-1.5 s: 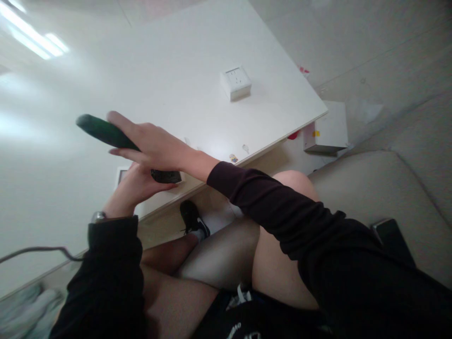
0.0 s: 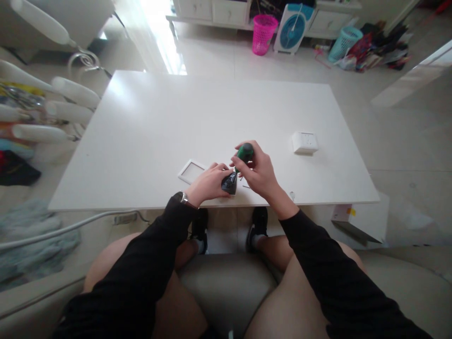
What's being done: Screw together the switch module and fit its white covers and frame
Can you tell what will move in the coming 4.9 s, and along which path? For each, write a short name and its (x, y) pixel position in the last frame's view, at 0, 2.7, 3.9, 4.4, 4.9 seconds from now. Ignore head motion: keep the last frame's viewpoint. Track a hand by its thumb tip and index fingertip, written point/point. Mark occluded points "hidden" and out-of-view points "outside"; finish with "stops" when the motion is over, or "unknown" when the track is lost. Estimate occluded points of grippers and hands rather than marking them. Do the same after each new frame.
right hand: (231, 158)/(234, 151) (231, 159)/(230, 145) (238, 163)/(233, 136) (226, 168)/(237, 146) (230, 162)/(242, 145)

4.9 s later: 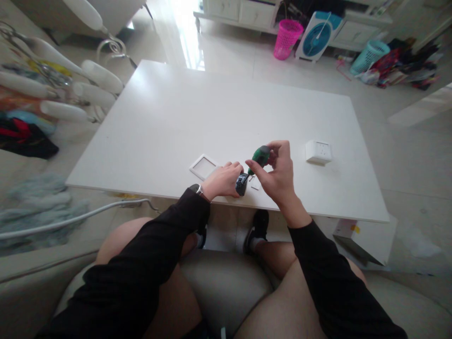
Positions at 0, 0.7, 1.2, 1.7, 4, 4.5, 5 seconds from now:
right hand: (246, 162)/(261, 146) (254, 163)/(253, 137) (243, 165)/(254, 153) (248, 162)/(252, 146) (254, 165)/(258, 145) (265, 169)/(259, 156) (262, 157)/(276, 143)

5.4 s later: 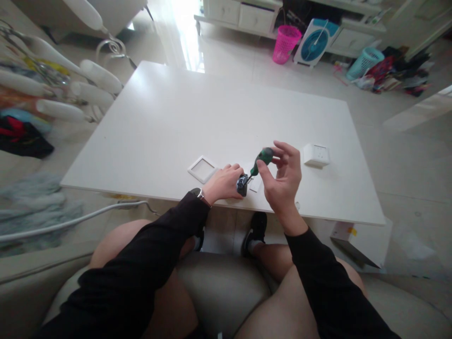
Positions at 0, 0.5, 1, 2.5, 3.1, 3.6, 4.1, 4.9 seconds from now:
left hand: (242, 196)/(242, 180) (242, 195)/(242, 179) (242, 195)/(244, 178) (242, 196)/(244, 178) (242, 196)/(243, 178) (242, 195)/(242, 179) (239, 195)/(245, 174) (231, 189)/(235, 178)
right hand: (260, 162)/(270, 146) (261, 165)/(265, 145) (261, 162)/(257, 146) (259, 165)/(265, 157) (258, 165)/(257, 153) (260, 162)/(261, 155) (259, 160)/(265, 152) (258, 160)/(267, 153)

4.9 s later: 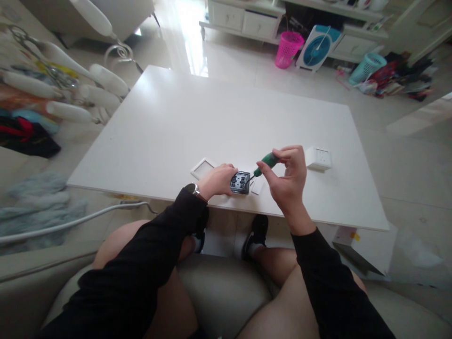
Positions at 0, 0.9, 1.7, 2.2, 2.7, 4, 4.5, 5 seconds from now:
green-handled screwdriver: (263, 167) (260, 166) (259, 164) (261, 167) (259, 166) (264, 168) (263, 167) (284, 157)
right hand: (261, 163)/(269, 157) (259, 164)/(267, 155) (257, 166)/(262, 151) (257, 164)/(266, 157) (257, 165)/(264, 156) (263, 164)/(271, 156) (262, 165)/(270, 156) (288, 152)/(311, 139)

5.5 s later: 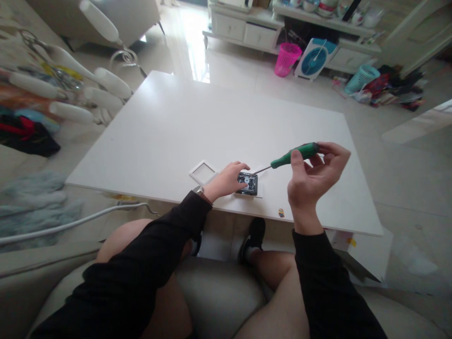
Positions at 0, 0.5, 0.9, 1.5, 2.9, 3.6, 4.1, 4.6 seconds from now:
green-handled screwdriver: (286, 158) (284, 158) (280, 159) (281, 159) (266, 164) (263, 166) (258, 167) (253, 168)
left hand: (245, 185)/(250, 173) (247, 178)/(250, 175) (246, 179)/(252, 171) (244, 178)/(251, 170) (238, 195)/(242, 178) stops
right hand: (293, 152)/(316, 141) (289, 152)/(312, 139) (286, 154)/(307, 141) (285, 155)/(309, 141) (267, 165)/(285, 148) (263, 167)/(276, 152) (257, 170)/(266, 155) (253, 172)/(255, 158)

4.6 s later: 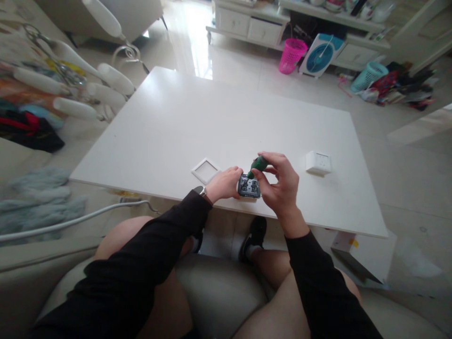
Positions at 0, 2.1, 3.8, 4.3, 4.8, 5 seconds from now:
right hand: (256, 171)/(258, 157) (255, 168)/(261, 154) (252, 168)/(258, 155) (252, 167)/(254, 156) (258, 164)/(256, 156) (260, 163)/(258, 155)

